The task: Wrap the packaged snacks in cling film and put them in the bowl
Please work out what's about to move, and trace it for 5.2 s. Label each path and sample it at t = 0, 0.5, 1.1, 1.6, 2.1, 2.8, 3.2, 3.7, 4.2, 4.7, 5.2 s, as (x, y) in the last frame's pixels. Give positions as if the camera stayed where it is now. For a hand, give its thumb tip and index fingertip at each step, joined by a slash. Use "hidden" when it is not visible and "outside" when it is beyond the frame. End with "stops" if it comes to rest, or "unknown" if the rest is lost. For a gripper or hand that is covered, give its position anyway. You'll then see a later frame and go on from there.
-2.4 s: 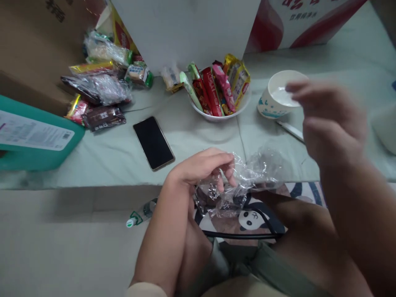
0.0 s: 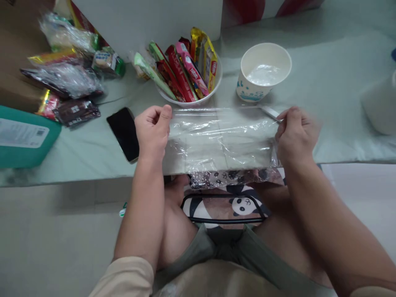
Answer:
clear cling film sheet: (223, 142) (233, 138) (240, 131) (235, 132) (237, 130) (223, 136) (228, 137) (228, 136) (233, 137) (237, 136) (237, 140)
left hand: (170, 99)/(167, 119) (204, 130)/(196, 132) (202, 149)/(199, 137) (195, 124)/(191, 132) (184, 114)/(183, 124) (181, 117)/(179, 123) (181, 119)/(182, 126) (255, 149)/(246, 145) (255, 135)/(244, 145) (260, 140)/(249, 149) (246, 142)/(240, 148)
right hand: (290, 108)/(278, 121) (304, 109)/(300, 116) (327, 107)/(319, 113) (321, 105)/(312, 113) (361, 108)/(364, 100) (260, 149)/(259, 153) (286, 128)/(281, 146) (268, 131)/(258, 147) (245, 148)/(252, 141) (253, 144)/(247, 142) (272, 136)/(263, 144)

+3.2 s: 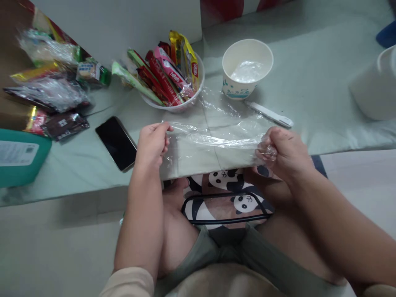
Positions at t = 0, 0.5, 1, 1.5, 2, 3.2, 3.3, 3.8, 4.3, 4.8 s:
left hand: (169, 124)/(171, 131) (242, 150)/(234, 145) (239, 135)/(231, 146) (244, 140)/(237, 149) (232, 143)/(229, 149) (176, 133)/(177, 145) (176, 133)/(176, 145) (172, 125)/(172, 138) (171, 129)/(170, 129) (170, 129)/(165, 126)
right hand: (270, 126)/(269, 144) (252, 130)/(247, 146) (233, 149)/(239, 141) (241, 144)/(234, 142) (258, 135)/(249, 143) (279, 109)/(274, 115) (275, 112)/(272, 116) (255, 113)/(263, 109) (207, 159)/(202, 142) (202, 174)/(198, 173)

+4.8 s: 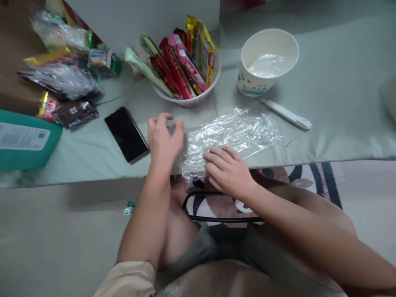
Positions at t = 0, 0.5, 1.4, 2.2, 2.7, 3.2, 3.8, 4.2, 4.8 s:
clear cling film sheet: (226, 139) (246, 151) (238, 134) (237, 131) (234, 136) (226, 135) (231, 137) stops
left hand: (179, 122)/(174, 120) (207, 158)/(228, 143) (214, 138)/(213, 137) (219, 134)/(219, 138) (213, 134)/(215, 124) (193, 129)/(200, 121) (213, 148)/(221, 148) (213, 145)/(218, 140) (209, 139)/(211, 128)
right hand: (209, 171)/(205, 170) (271, 151)/(270, 160) (248, 142)/(259, 120) (226, 155)/(224, 133) (224, 160)/(236, 128) (232, 167)/(219, 154) (236, 159)/(235, 138) (246, 146)/(243, 140) (248, 129)/(254, 116)

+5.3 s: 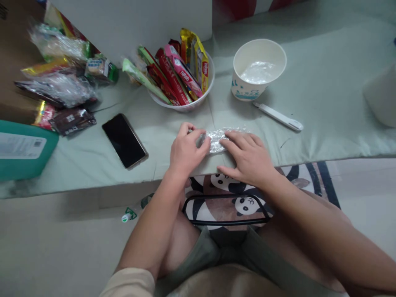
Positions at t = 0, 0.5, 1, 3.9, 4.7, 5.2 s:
clear cling film sheet: (220, 140) (229, 156) (230, 151) hidden (255, 76) (255, 76)
small yellow snack packets: hidden hidden hidden (232, 137) (217, 124) (212, 126)
clear cling film wrapper: hidden hidden hidden (211, 139) (219, 123) (213, 124)
white utility knife: (278, 116) (278, 116) (278, 116) hidden (272, 124) (235, 141)
left hand: (206, 137)/(205, 133) (204, 128)/(216, 139) (226, 144)/(226, 141) (166, 124)/(179, 135) (220, 130)/(210, 112) (227, 137)/(207, 114)
right hand: (218, 165)/(220, 142) (228, 156)/(225, 158) (234, 145)/(229, 144) (201, 151)/(204, 117) (265, 128)/(263, 126) (236, 138)/(228, 144)

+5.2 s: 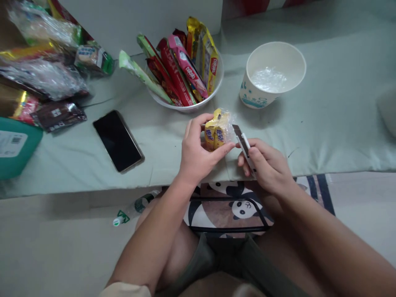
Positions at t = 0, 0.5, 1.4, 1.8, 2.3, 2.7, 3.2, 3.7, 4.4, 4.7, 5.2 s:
small yellow snack packets: (218, 130) (217, 122) (228, 141) (235, 143) (237, 142) (238, 146) (235, 145) (242, 151) (247, 145) (244, 145) (239, 144)
clear cling film wrapper: (221, 129) (222, 120) (229, 138) (235, 140) (239, 140) (242, 144) (256, 145) (246, 152) (248, 144) (236, 144) (236, 145)
white utility knife: (246, 151) (249, 151) (293, 139) stops
left hand: (235, 144)/(214, 118) (237, 143)/(206, 113) (235, 153)/(224, 132) (231, 147)/(229, 151) (238, 152)/(236, 153) (239, 157)/(243, 149) (237, 153)/(232, 145) (216, 132)/(216, 140) (207, 134)/(202, 126) (212, 131)/(209, 136) (221, 144)/(219, 129)
right hand: (247, 147)/(235, 151) (244, 152)/(235, 160) (246, 151)/(243, 135) (240, 154)/(242, 136) (236, 156)/(241, 139) (244, 156)/(241, 136) (268, 146)/(270, 151) (272, 138)/(286, 159) (302, 133)/(298, 130) (266, 139)/(261, 133) (270, 142)/(263, 145)

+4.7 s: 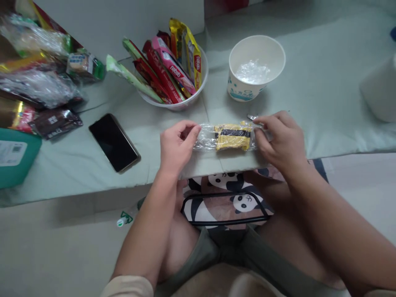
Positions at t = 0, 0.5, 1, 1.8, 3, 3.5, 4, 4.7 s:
small yellow snack packets: (233, 137) (227, 136) (221, 141) (220, 154) (213, 152) (213, 151) (209, 153) (206, 156)
clear cling film wrapper: (226, 137) (226, 137) (215, 144) (219, 166) (211, 161) (224, 146) (210, 146) (201, 136)
left hand: (202, 126)/(200, 131) (211, 137)/(208, 123) (195, 153)/(192, 158) (199, 171)/(199, 150) (189, 145)/(191, 139) (177, 118)/(178, 131) (192, 130)/(179, 125) (179, 130)/(181, 138)
right hand: (255, 130)/(249, 124) (257, 132)/(251, 136) (239, 158)/(254, 165) (246, 156)/(241, 142) (239, 141)/(234, 141) (263, 103)/(258, 102) (206, 162)/(204, 134) (206, 165)/(201, 144)

